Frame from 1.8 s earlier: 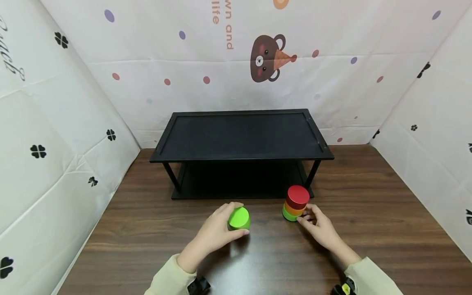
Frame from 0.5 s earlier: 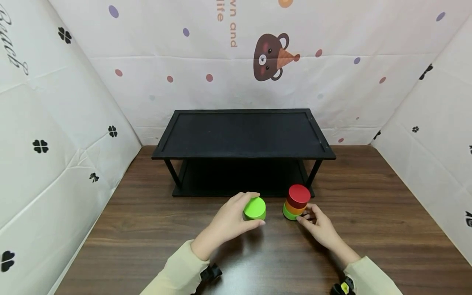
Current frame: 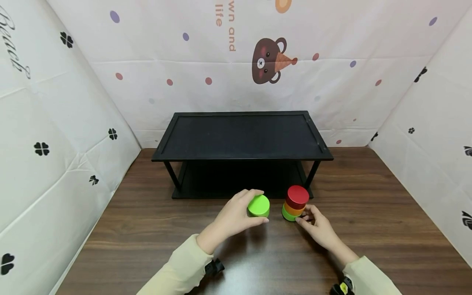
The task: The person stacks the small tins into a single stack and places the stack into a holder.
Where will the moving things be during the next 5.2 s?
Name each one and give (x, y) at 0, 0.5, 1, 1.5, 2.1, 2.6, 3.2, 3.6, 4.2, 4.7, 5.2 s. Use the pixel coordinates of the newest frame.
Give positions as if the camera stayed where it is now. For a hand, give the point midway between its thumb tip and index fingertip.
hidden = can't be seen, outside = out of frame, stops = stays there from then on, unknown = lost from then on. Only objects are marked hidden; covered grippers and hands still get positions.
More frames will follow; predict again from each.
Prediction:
green round tin: (259, 207) (265, 201) (266, 197) (271, 197) (274, 196) (276, 192) (284, 188) (291, 185) (298, 188) stops
left hand: (268, 209) (274, 203) (274, 199) (279, 200) (281, 197) (284, 194) (292, 189) (298, 186) (306, 189) (305, 189) (303, 191)

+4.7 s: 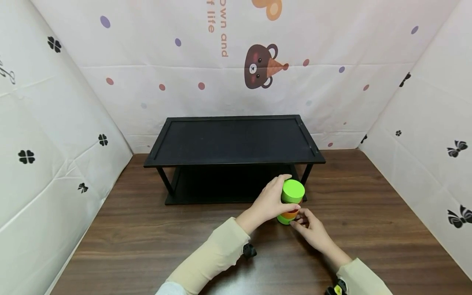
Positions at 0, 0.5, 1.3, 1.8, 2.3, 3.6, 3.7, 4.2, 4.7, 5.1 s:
left hand: (298, 192) (296, 194) (287, 202) (288, 211) (287, 211) (288, 215) (287, 215) (286, 217) stops

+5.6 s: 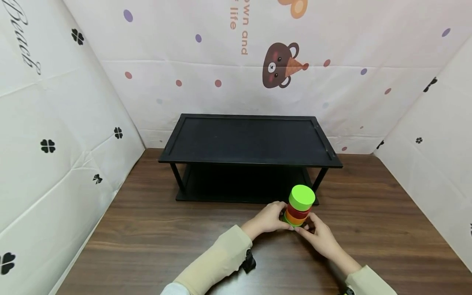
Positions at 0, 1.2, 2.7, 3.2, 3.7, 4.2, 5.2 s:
green round tin: (302, 197) (300, 199) (295, 204) (295, 206) (289, 209) (284, 210) (280, 208)
stack of red, orange and green tins: (296, 216) (295, 217) (291, 224) (291, 227) (285, 231) (281, 235) (277, 238)
left hand: (294, 221) (293, 222) (289, 230) (289, 233) (284, 241) (280, 243) (276, 248)
right hand: (300, 225) (299, 227) (295, 233) (295, 236) (289, 242) (285, 244) (281, 249)

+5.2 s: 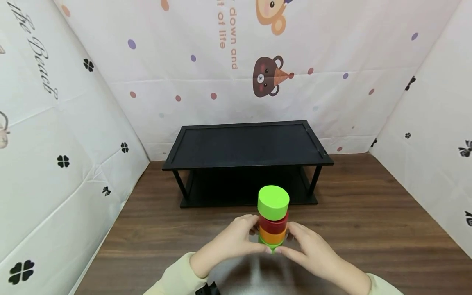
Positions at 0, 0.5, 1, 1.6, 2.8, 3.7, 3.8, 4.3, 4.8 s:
green round tin: (273, 202) (270, 197) (266, 183) (265, 169) (259, 147) (248, 131) (247, 128) (246, 122) (247, 117)
stack of red, orange and green tins: (272, 230) (270, 226) (266, 213) (264, 197) (259, 175) (250, 160) (249, 158) (248, 150) (250, 144)
left hand: (272, 241) (269, 238) (265, 225) (264, 209) (260, 186) (251, 171) (251, 169) (249, 161) (250, 154)
right hand: (277, 242) (274, 238) (270, 225) (269, 209) (265, 187) (257, 172) (257, 170) (254, 161) (255, 154)

